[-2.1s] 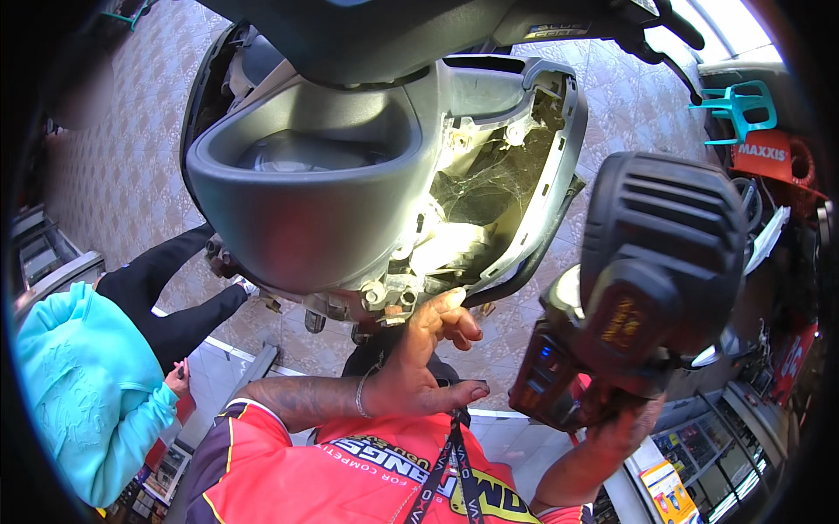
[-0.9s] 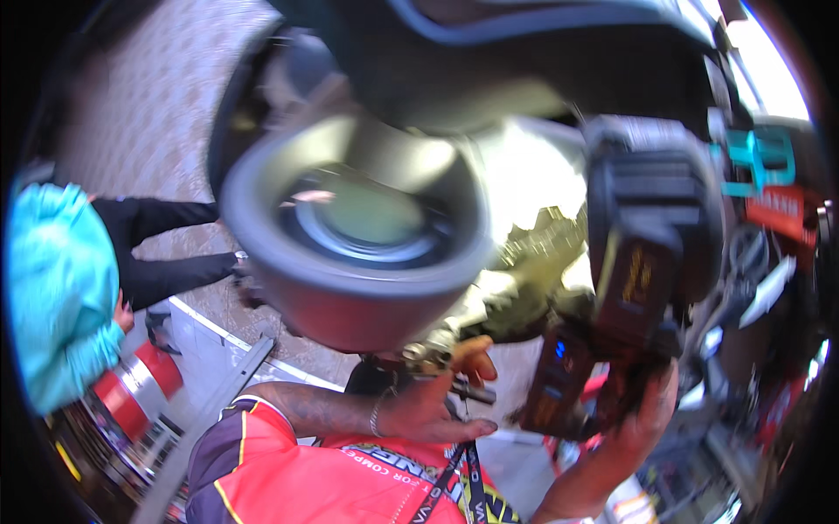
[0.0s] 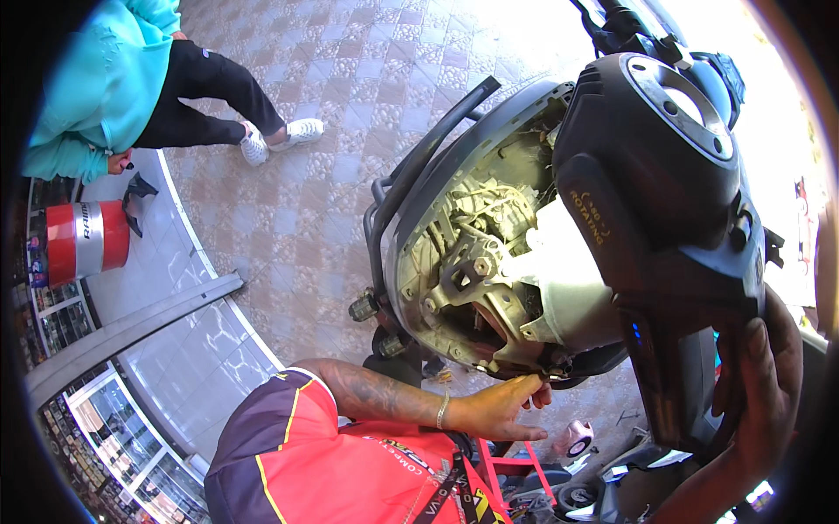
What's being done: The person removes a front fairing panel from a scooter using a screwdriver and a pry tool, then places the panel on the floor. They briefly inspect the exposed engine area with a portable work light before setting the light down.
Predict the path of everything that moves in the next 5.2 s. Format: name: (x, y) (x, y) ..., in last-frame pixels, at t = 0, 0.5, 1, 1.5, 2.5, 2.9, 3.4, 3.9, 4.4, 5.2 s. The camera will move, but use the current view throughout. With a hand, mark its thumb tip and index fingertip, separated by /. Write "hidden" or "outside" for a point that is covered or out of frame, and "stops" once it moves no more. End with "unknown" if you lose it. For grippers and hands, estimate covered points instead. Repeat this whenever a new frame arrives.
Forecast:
black portable work light: (669, 249) (666, 242) (639, 300) (641, 459) (384, 493) outside outside outside outside hidden
left hand: (540, 437)/(547, 397) (528, 436)/(544, 374) (520, 426)/(536, 363) (509, 404)/(514, 347) (397, 420)/(401, 386) (391, 413)/(398, 379) (386, 409)/(386, 375) (377, 454)/(363, 419) (365, 448)/(344, 414) (314, 391)/(297, 360)
right hand: (758, 338)/(737, 302) (768, 298)/(755, 268) (734, 322)/(709, 306) outside/(646, 497) (392, 500)/(374, 498) outside outside outside outside/(495, 522) (453, 450)/(453, 449)

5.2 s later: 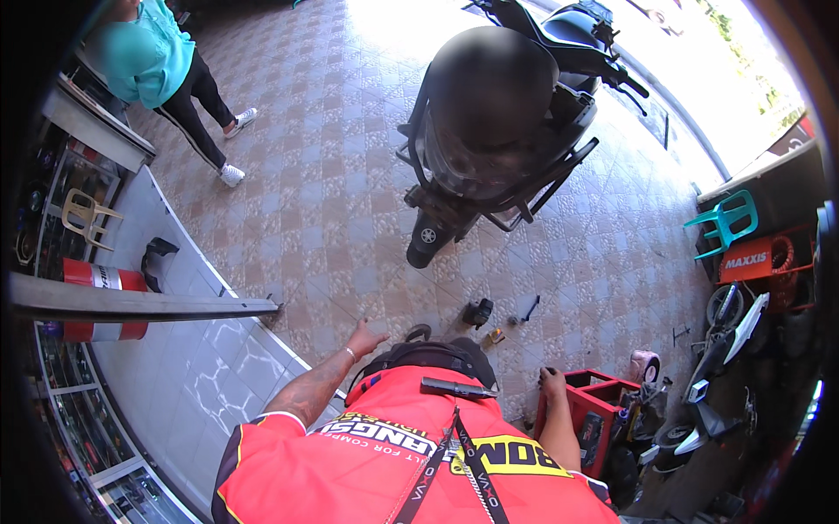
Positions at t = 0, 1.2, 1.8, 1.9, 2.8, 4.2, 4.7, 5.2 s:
left hand: (388, 337)/(364, 319) (377, 255)/(353, 243) (359, 263)/(341, 250) (355, 264)/(338, 251) (371, 251)/(347, 244) (392, 252)/(363, 241) (393, 257)/(365, 247) (380, 267)/(355, 253)
right hand: (540, 368)/(539, 370) (515, 263)/(517, 265) (476, 288)/(483, 288) (476, 267)/(483, 266) (562, 92)/(556, 97) (580, 110)/(578, 111) (544, 147)/(542, 146) (496, 253)/(499, 253)

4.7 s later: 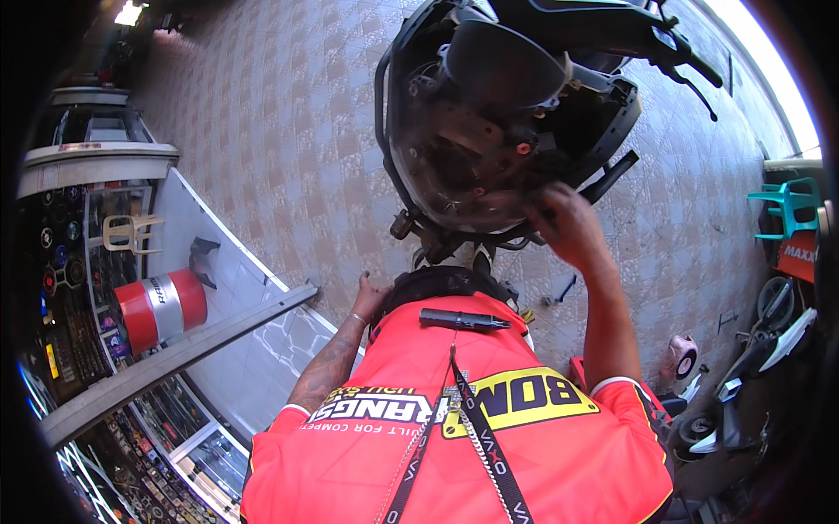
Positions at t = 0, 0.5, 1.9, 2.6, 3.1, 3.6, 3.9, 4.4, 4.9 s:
left hand: (390, 287)/(365, 273) (381, 293)/(359, 275) (355, 309)/(334, 288) (357, 321)/(334, 299) (369, 329)/(345, 301) (366, 329)/(345, 300) (365, 330)/(342, 298) stops
right hand: (533, 210)/(533, 201) (496, 286)/(502, 283) (454, 240)/(452, 237) (463, 246)/(456, 238) (500, 327)/(504, 327) (472, 291)/(474, 291) (451, 254)/(448, 255) (457, 233)/(449, 230) (452, 237)/(446, 232)

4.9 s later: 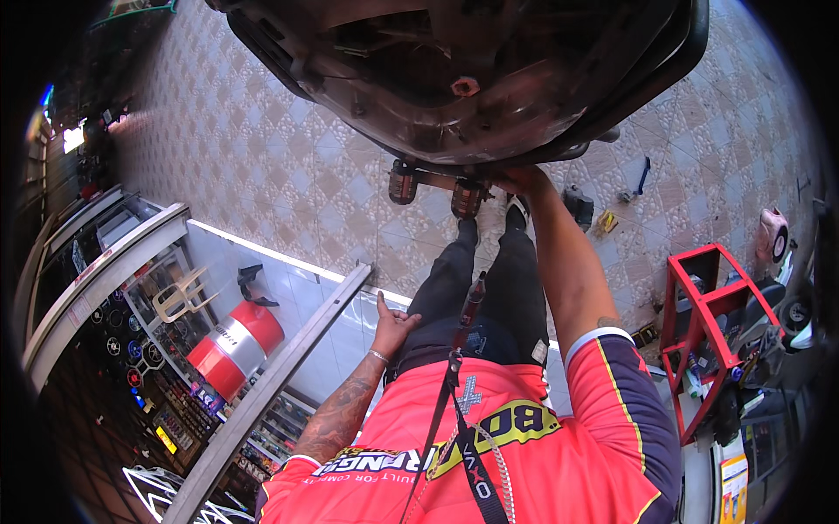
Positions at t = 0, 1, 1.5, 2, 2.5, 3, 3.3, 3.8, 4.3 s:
left hand: (418, 318)/(376, 294) (412, 307)/(379, 275) (410, 310)/(375, 280) (403, 303)/(373, 273) (405, 283)/(390, 257) (450, 300)/(420, 259) (508, 296)/(483, 245) (587, 230)/(591, 165) (618, 173)/(598, 119)
right hand: (484, 164)/(474, 160) (518, 183)/(510, 178) (490, 154)/(485, 147) (539, 256)/(546, 252) (557, 331)/(565, 329) (586, 333)/(589, 329) (621, 358)/(622, 356) (611, 350)/(609, 350) (651, 331)/(644, 330)

